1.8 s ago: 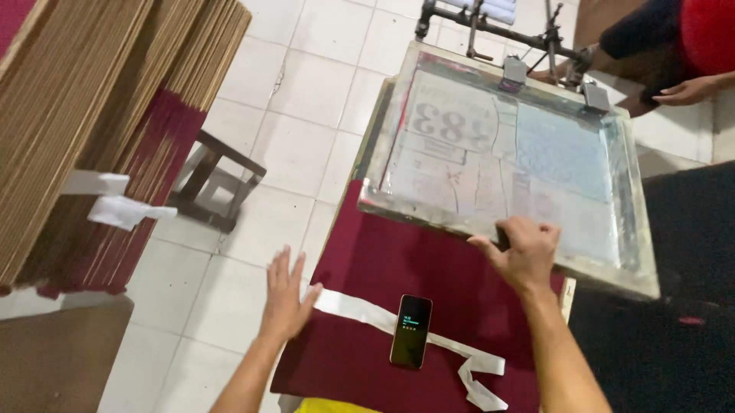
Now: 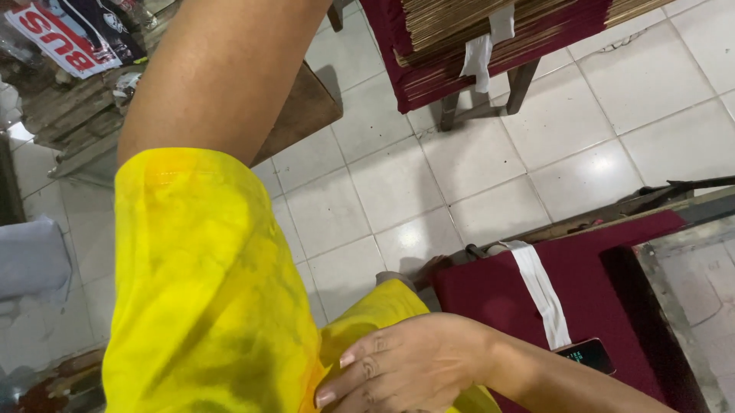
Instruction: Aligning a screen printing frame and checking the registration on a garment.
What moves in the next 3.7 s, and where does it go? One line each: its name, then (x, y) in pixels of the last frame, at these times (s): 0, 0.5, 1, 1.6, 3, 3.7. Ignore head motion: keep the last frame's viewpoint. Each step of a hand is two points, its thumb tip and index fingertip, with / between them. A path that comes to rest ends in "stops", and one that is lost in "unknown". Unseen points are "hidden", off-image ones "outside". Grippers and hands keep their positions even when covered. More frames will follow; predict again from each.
right hand: outside/(333, 412) (386, 412)/outside (475, 355)/(436, 317) outside outside outside

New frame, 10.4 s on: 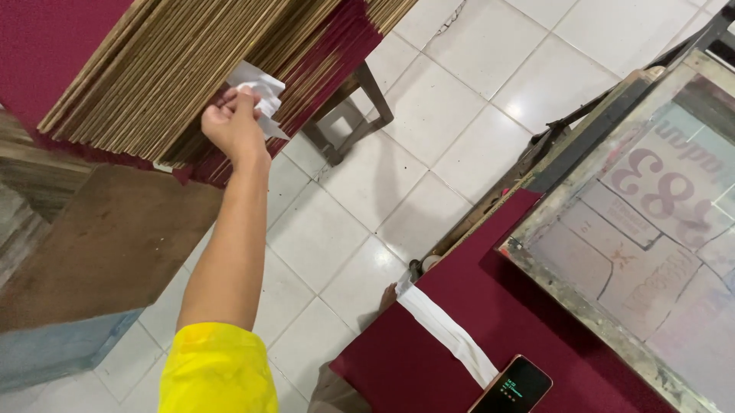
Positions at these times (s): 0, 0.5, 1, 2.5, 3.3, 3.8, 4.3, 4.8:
wooden screen printing frame: (652, 235) (652, 235) (652, 235) (652, 235) outside outside outside outside
knotted white fabric strap: (262, 106) (269, 126) stops
left hand: (251, 94)/(234, 95) (318, 173)/(313, 174) (412, 225)/(406, 214) (516, 242)/(485, 214) (527, 300)/(518, 251) (470, 359)/(483, 318) (464, 350)/(477, 315) (467, 343)/(478, 304)

